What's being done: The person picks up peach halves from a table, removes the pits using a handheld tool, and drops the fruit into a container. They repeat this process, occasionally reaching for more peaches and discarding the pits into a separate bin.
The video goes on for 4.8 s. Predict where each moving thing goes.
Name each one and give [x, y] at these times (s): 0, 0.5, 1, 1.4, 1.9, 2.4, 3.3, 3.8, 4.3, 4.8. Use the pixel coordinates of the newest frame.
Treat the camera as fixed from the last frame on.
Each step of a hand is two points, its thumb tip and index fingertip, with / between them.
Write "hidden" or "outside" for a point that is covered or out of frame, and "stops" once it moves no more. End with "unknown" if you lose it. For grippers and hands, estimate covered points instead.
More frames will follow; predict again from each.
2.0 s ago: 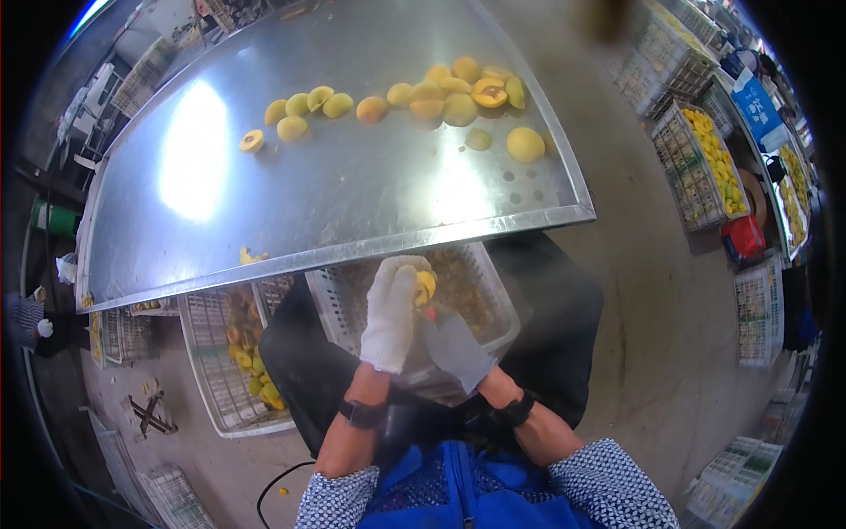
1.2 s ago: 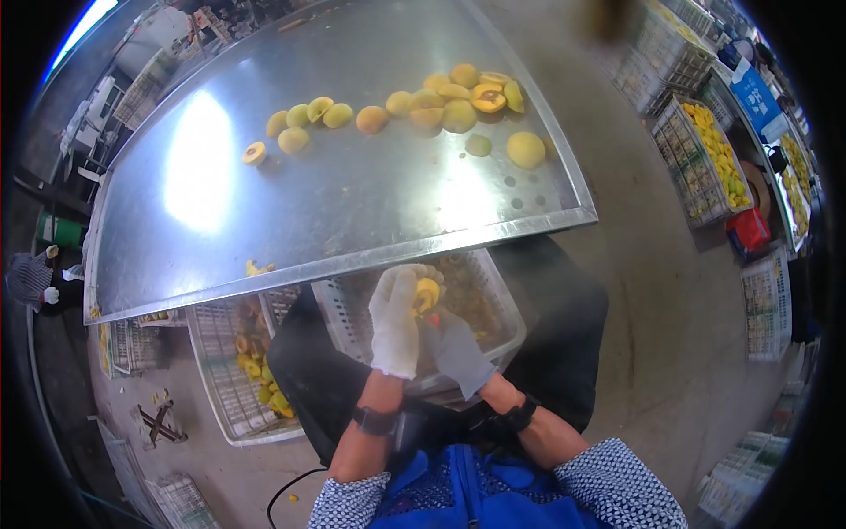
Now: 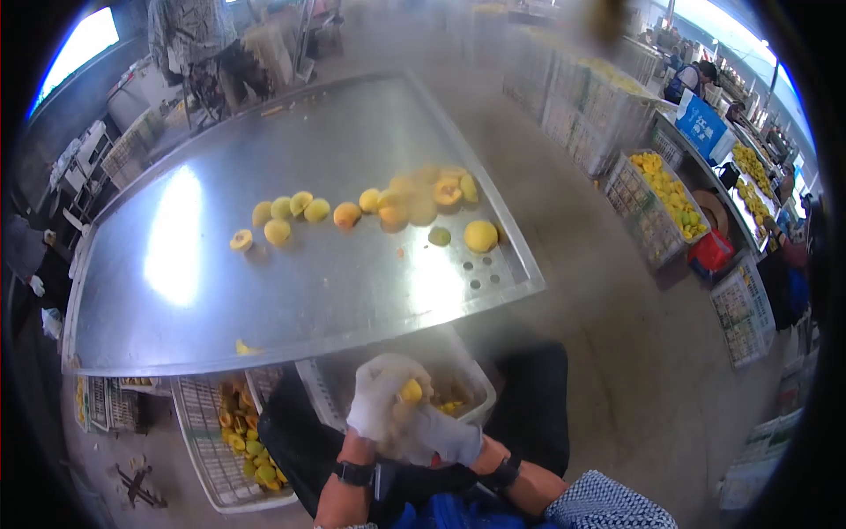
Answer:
red-handled pitting tool: [407, 414] [397, 408] [429, 363] [419, 376] [414, 378] [378, 363] [388, 376] [388, 376] [392, 383] [395, 390]
yellow peach half: [410, 390] [397, 381] [278, 389] hidden hidden hidden hidden hidden hidden hidden
pale yellow peach half: [278, 231] [278, 231] [278, 231] [278, 231] [275, 255] [342, 346] [371, 357] [378, 355] [378, 361] [386, 368]
left hand: [405, 369]/[420, 380] [365, 344]/[407, 361] [270, 370]/[273, 371] [249, 265]/[237, 252] [269, 247]/[273, 236] [302, 336]/[333, 317] [359, 342]/[370, 335] [371, 351]/[377, 339] [380, 350]/[388, 347] [387, 353]/[395, 353]
right hand: [404, 398]/[390, 415] [394, 415]/[401, 436] [424, 349]/[417, 364] [408, 378]/[404, 391] [403, 381]/[406, 385] [362, 374]/[368, 368] [379, 376]/[369, 390] [386, 373]/[369, 394] [383, 392]/[376, 402] [380, 390]/[363, 406]

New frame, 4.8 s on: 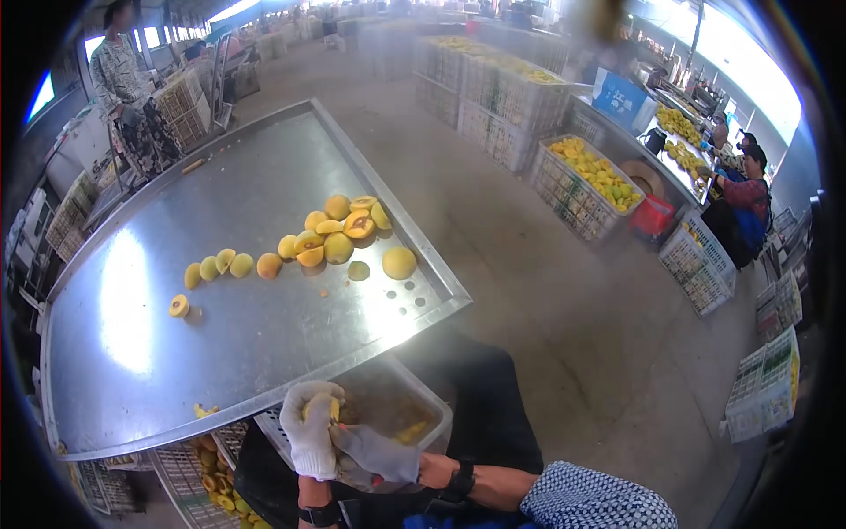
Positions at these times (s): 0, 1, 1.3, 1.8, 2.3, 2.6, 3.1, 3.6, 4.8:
red-handled pitting tool: [342, 428] [339, 431] [336, 415] [340, 426] [337, 420] [341, 428] [352, 434] [350, 427] [364, 398]
pale yellow peach half: [326, 410] [322, 405] [318, 395] [321, 402] [324, 396] [325, 403] [342, 416] [334, 410] [223, 459]
left hand: [322, 397]/[330, 395] [322, 399]/[331, 394] [306, 389]/[320, 378] [333, 397]/[338, 394] [323, 388]/[331, 379] [323, 399]/[331, 388] [331, 397]/[351, 402] [305, 393]/[342, 399] [221, 449]/[217, 442]
right hand: [327, 431]/[318, 449] [338, 420]/[335, 449] [333, 410]/[326, 433] [336, 423]/[343, 451] [330, 420]/[332, 438] [335, 424]/[337, 448] [345, 430]/[338, 451] [347, 430]/[336, 440] [351, 403]/[358, 405]

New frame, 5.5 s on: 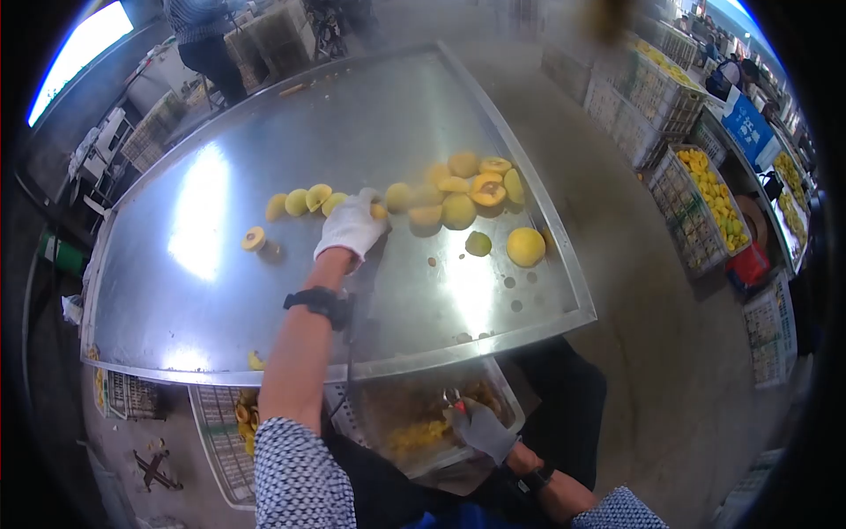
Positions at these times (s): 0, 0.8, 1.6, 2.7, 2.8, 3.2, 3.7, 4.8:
red-handled pitting tool: [459, 405] [414, 409] [423, 442] [467, 408] [485, 402] [472, 392] [439, 421] [436, 430]
orange blushed peach half: [374, 208] [395, 392] [410, 404] hidden hidden hidden hidden hidden
golden orange peach half: [424, 216] [424, 216] [424, 216] [421, 219] [408, 248] [435, 385] [415, 404] [425, 405]
left hand: [382, 217]/[371, 196] [372, 377]/[400, 366] [369, 383]/[410, 382] [427, 228]/[419, 211] [412, 261]/[411, 239] [428, 415]/[424, 375] [372, 394]/[417, 380] [417, 403]/[428, 390]
right hand: [448, 412]/[449, 411] [396, 417]/[399, 417] [434, 437]/[424, 459] [459, 414]/[455, 415] [471, 407]/[466, 408] [449, 398]/[450, 395] [426, 431]/[441, 422] [422, 436]/[425, 450]

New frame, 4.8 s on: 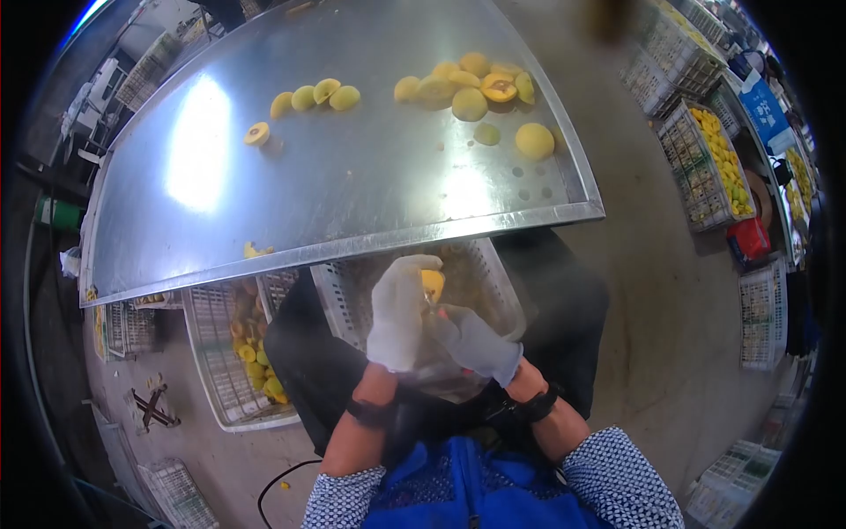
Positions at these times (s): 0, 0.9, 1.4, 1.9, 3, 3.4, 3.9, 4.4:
red-handled pitting tool: [440, 311] [438, 326] [451, 334] [470, 296] [415, 273] [421, 282] [427, 295] [427, 313]
golden orange peach half: [428, 284] [433, 296] [403, 288] hidden hidden hidden hidden hidden
yellow-green peach half: [325, 90] [325, 90] [325, 90] [325, 90] [337, 216] [401, 255] [409, 265] [419, 280]
left hand: [421, 274]/[433, 264] [410, 259]/[450, 283] [360, 257]/[417, 267] [219, 228]/[208, 222] [304, 203]/[323, 183] [373, 245]/[386, 228] [398, 255]/[412, 246] [414, 266]/[427, 268]
right hand: [425, 313]/[426, 337] [426, 333]/[422, 348] [446, 339]/[454, 330] [456, 306]/[467, 303] [398, 285]/[409, 274] [405, 291]/[419, 283] [408, 299]/[407, 308] [408, 314]/[409, 336]

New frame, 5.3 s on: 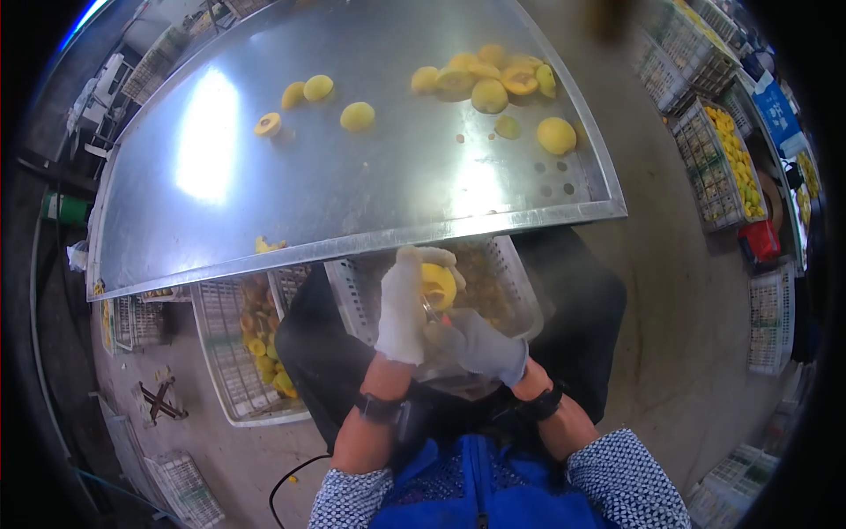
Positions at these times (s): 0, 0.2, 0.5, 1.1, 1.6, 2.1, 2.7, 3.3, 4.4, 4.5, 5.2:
red-handled pitting tool: [443, 319] [450, 329] [464, 308] [443, 328] [459, 322] [454, 321] [466, 307] [440, 259] [441, 300] stops
yellow-green peach half: [436, 287] [431, 287] [415, 280] [423, 279] [438, 286] [423, 286] hidden hidden hidden hidden hidden
small yellow peach half: [267, 124] [267, 124] [267, 124] [267, 124] [267, 124] [267, 124] [267, 124] [375, 239] [419, 275] stops
left hand: [404, 248]/[448, 262] [380, 250]/[443, 259] [367, 253]/[424, 251] [382, 255]/[430, 253] [406, 259]/[436, 256] [394, 266]/[415, 257] [247, 122]/[233, 118] [369, 251]/[363, 208] [422, 273]/[420, 253] [426, 275]/[422, 253] [402, 260]/[434, 263]
right hand: [428, 327]/[426, 340] [438, 338]/[434, 336] [443, 314]/[448, 303] [434, 326]/[433, 308] [432, 327]/[441, 309] [431, 324]/[434, 313] [454, 317]/[463, 300] [412, 266]/[421, 266] [424, 307]/[440, 295] [422, 306]/[438, 295] [421, 305]/[428, 304]

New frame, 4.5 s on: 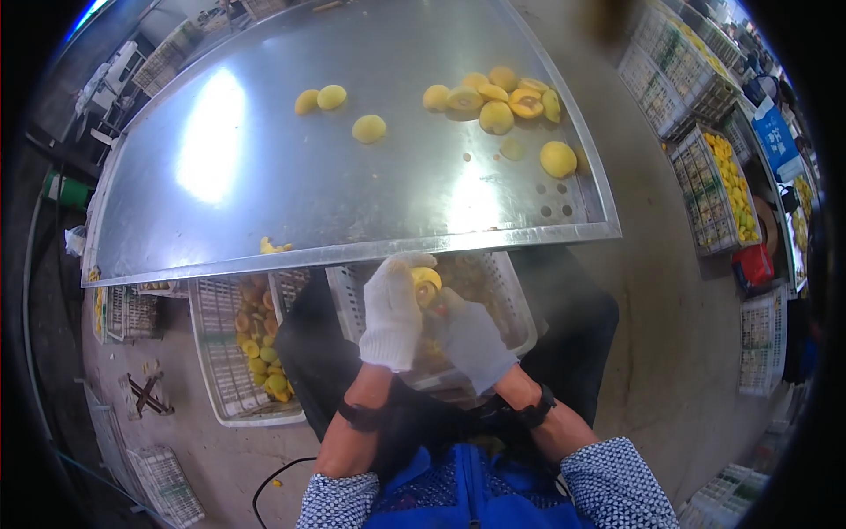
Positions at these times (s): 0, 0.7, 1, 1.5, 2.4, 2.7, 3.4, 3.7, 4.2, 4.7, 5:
red-handled pitting tool: [440, 309] [438, 313] [441, 327] [439, 338] [436, 338] [455, 314] [452, 295] [471, 268] [451, 307] [436, 286] [430, 287]
small yellow peach half: [423, 286] [426, 288] [435, 305] [440, 314] [432, 309] [405, 301] [421, 289] [269, 306] hidden hidden hidden
greenish yellow peach half: [369, 128] [369, 128] [369, 128] [369, 128] [369, 128] [369, 128] [369, 128] [369, 128] [372, 128] [373, 243] [408, 265]
left hand: [429, 284]/[427, 263] [409, 268]/[437, 273] [439, 285]/[450, 297] [439, 294]/[450, 306] [394, 269]/[443, 290] [356, 268]/[418, 275] [408, 285]/[418, 275] [260, 295]/[262, 284] [376, 130]/[364, 104] [325, 217]/[373, 210] [365, 249]/[402, 234]
right hand: [423, 314]/[438, 305] [423, 313]/[428, 313] [425, 324]/[422, 346] [429, 332]/[422, 363] [431, 343]/[433, 364] [432, 323]/[440, 324] [436, 296]/[455, 283] [452, 278]/[467, 268] [439, 315]/[450, 304] [422, 298]/[436, 288] [414, 298]/[432, 290]

